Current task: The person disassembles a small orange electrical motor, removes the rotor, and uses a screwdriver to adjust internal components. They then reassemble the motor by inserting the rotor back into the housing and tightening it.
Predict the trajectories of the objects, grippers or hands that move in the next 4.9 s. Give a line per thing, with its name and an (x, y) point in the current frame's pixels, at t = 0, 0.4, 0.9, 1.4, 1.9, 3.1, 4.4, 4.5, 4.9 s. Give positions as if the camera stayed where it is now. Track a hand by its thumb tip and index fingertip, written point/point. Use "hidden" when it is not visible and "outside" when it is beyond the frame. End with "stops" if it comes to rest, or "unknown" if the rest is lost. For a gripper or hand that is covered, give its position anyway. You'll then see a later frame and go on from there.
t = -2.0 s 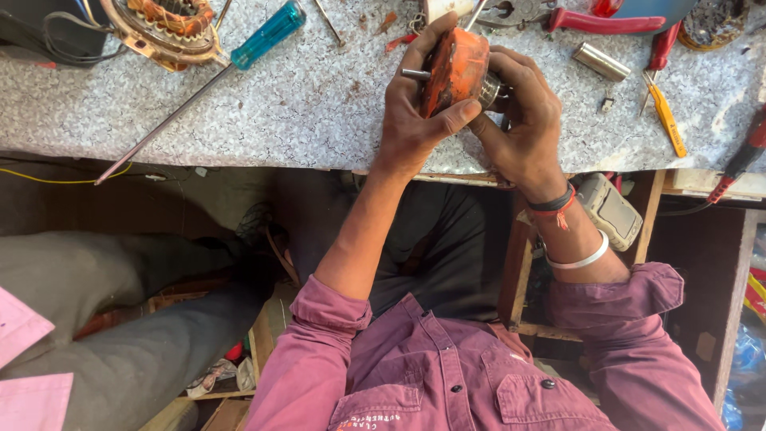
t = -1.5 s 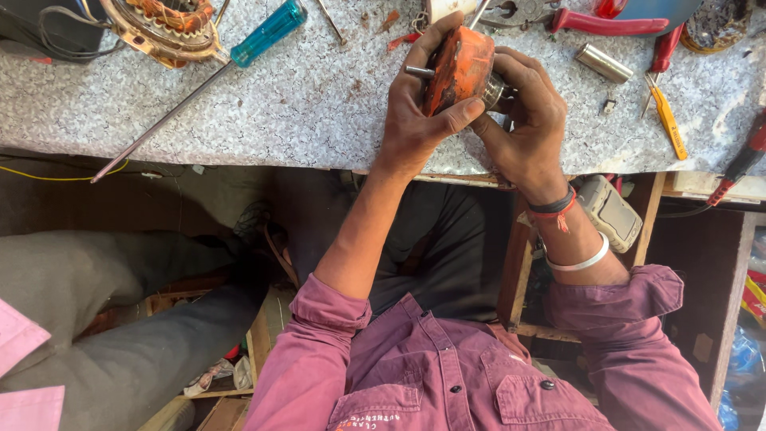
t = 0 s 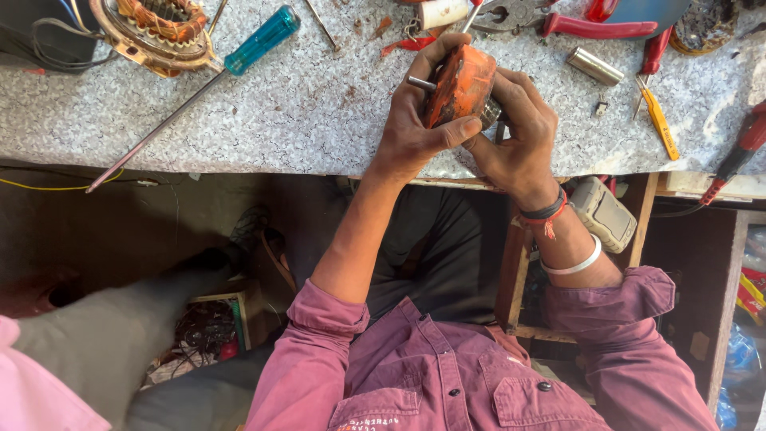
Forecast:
orange motor housing cover: (461, 86) (461, 86) (461, 85) (462, 85) (448, 76) (448, 86) (472, 79) (479, 87) (484, 86)
metal rotor with shaft: (490, 111) (490, 111) (490, 110) (490, 109) (475, 100) (470, 106) (492, 111) (488, 110) (504, 103)
left hand: (478, 129)/(461, 46) (477, 128)/(461, 44) (478, 127)/(461, 45) (479, 126)/(461, 42) (452, 110)/(449, 39) (429, 90)/(460, 46) (466, 91)/(479, 41) (473, 93)/(486, 40) (470, 82)/(479, 28)
right hand: (459, 117)/(479, 69) (461, 117)/(479, 69) (459, 115)/(480, 66) (460, 114)/(481, 64) (451, 126)/(479, 69) (441, 139)/(487, 84) (483, 130)/(509, 75) (478, 139)/(506, 76) (491, 136)/(520, 78)

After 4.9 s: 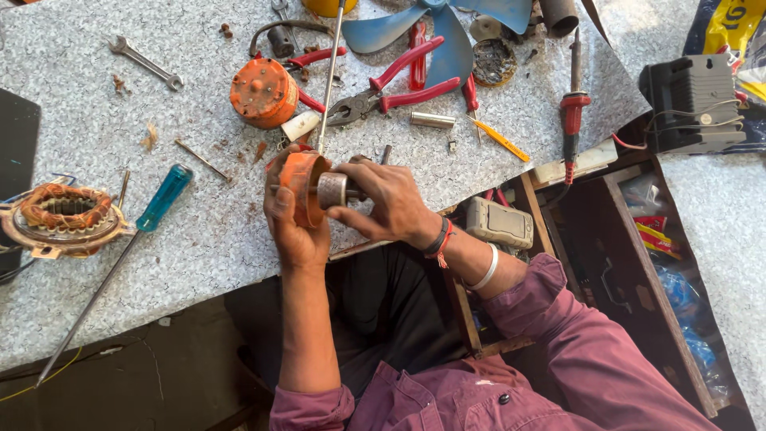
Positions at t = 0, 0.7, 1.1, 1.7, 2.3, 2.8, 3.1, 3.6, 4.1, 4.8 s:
orange motor housing cover: (304, 187) (327, 181) (311, 178) (275, 191) (281, 187) (285, 184) (282, 186) (301, 183) (298, 190) (250, 193)
metal rotor with shaft: (333, 189) (361, 195) (349, 190) (301, 197) (306, 193) (307, 194) (308, 180) (307, 200) (318, 218) (272, 204)
small dark piece of sandpaper: (359, 159) (359, 159) (359, 159) (359, 159) (359, 159) (359, 159) (359, 159) hidden hidden (339, 168)
left hand: (282, 193)/(289, 149) (309, 188)/(315, 149) (300, 176)/(300, 151) (237, 199)/(263, 159) (272, 202)/(268, 158) (285, 201)/(274, 157) (291, 207)/(259, 165) (338, 216)/(256, 169) (302, 194)/(283, 159) (239, 182)/(227, 164)
right hand: (336, 215)/(333, 169) (356, 220)/(350, 167) (341, 216)/(340, 163) (313, 219)/(307, 174) (309, 222)/(309, 167) (311, 222)/(311, 169) (314, 206)/(317, 155) (313, 203)/(313, 157) (313, 201)/(312, 155) (313, 186)/(309, 164)

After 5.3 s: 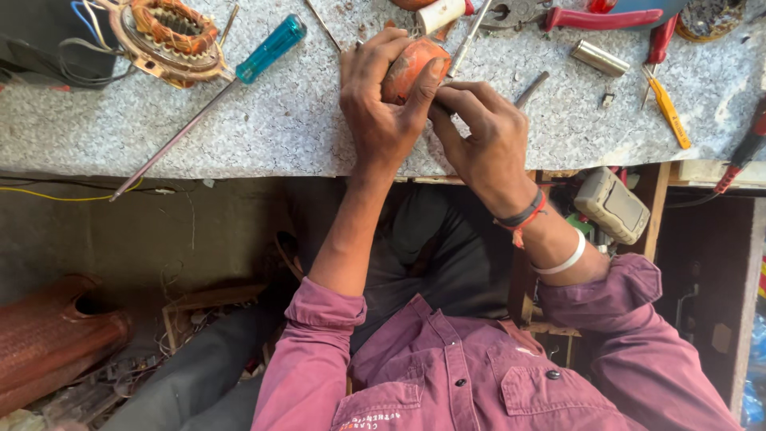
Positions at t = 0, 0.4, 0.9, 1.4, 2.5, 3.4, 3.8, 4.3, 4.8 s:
orange motor housing cover: (415, 69) (416, 70) (410, 77) (427, 68) (431, 67) (432, 65) (430, 66) (423, 67) (421, 64)
metal rotor with shaft: (407, 77) (393, 64) (382, 78) hidden hidden (403, 61) (401, 62) hidden hidden
small dark piece of sandpaper: (443, 105) (438, 115) (432, 125) (438, 123) (446, 113) (454, 110) (450, 119) (444, 109) (441, 114)
left hand: (443, 68)/(413, 44) (443, 65)/(415, 56) (437, 76)/(404, 82) (453, 63)/(418, 72) (456, 58)/(421, 62) (461, 61)/(426, 65) (456, 59)/(421, 62) (450, 59)/(418, 68) (446, 59)/(413, 69)
right hand: (436, 110)/(441, 96) (440, 117)/(438, 103) (426, 103)/(436, 111) (440, 102)/(446, 100) (438, 118)/(448, 110) (452, 125)/(455, 115) (446, 120)/(452, 114) (439, 115)/(450, 114) (439, 116)/(449, 113)

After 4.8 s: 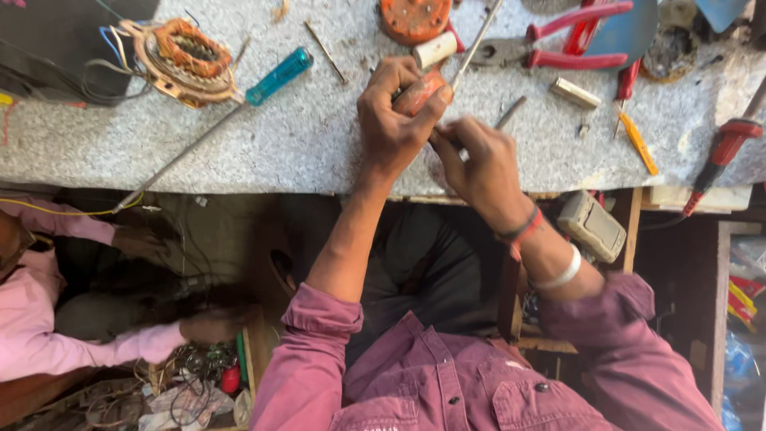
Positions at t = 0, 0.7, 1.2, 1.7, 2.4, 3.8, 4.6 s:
small dark piece of sandpaper: (438, 136) (438, 133) (429, 142) hidden hidden (466, 131) hidden
left hand: (443, 90)/(414, 97) (434, 92)/(405, 99) (435, 96)/(408, 104) (436, 93)/(410, 103) (437, 89)/(413, 99) (440, 85)/(419, 70) (440, 86)/(417, 67)
right hand: (436, 138)/(445, 136) (429, 135)/(438, 133) (427, 128)/(438, 131) (440, 140)/(440, 134) (442, 142)/(441, 130) (445, 127)/(455, 121) (439, 128)/(441, 113)

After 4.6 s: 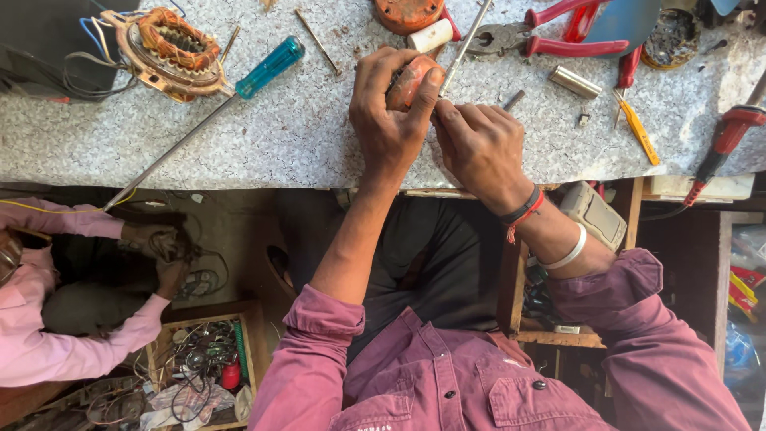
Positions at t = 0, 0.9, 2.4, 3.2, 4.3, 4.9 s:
orange motor housing cover: (414, 83) (410, 77) (408, 81) (405, 89) (408, 96) (399, 91)
metal rotor with shaft: (395, 77) (387, 72) hidden hidden (426, 130) (373, 86)
small dark piece of sandpaper: hidden (432, 114) (433, 136) hidden hidden (445, 124)
left hand: (435, 73)/(411, 53) (436, 71)/(404, 66) (435, 71)/(403, 79) (430, 80)/(397, 89) (422, 89)/(394, 97) (411, 82)/(394, 76)
right hand: (435, 119)/(436, 102) (433, 124)/(428, 117) (427, 112)/(428, 119) (427, 131)/(432, 124) (435, 144)/(447, 141) (433, 123)/(443, 111)

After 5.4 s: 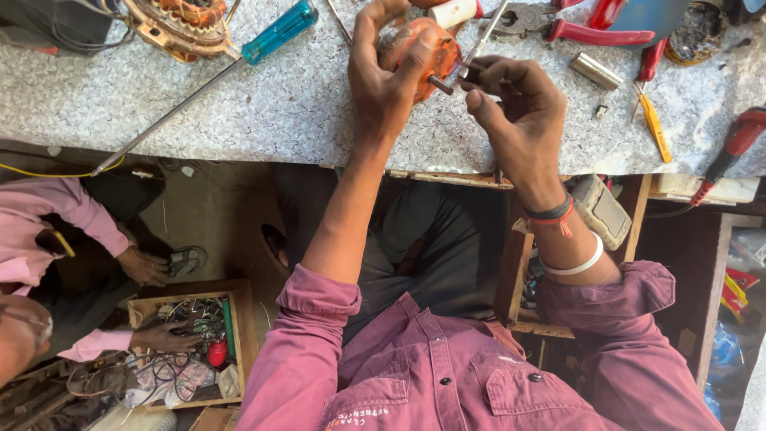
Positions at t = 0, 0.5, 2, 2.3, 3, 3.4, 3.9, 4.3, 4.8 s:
orange motor housing cover: (423, 57) (435, 56) (481, 47) (482, 48) (469, 54) stops
metal rotor with shaft: (395, 43) (407, 40) (457, 25) (460, 24) (450, 28) stops
small dark piece of sandpaper: (474, 77) (485, 83) (494, 104) (493, 104) (493, 91) stops
left hand: (428, 42)/(400, 7) (458, 72)/outside (515, 49)/(451, 16) (514, 48)/(455, 1) (483, 50)/(449, 7) (488, 52)/(449, 9) stops
right hand: (476, 93)/(487, 83) (481, 98)/(503, 63) (496, 104)/(503, 87) (498, 105)/(502, 85) (481, 95)/(486, 74) (480, 103)/(487, 87) (484, 104)/(490, 93) stops

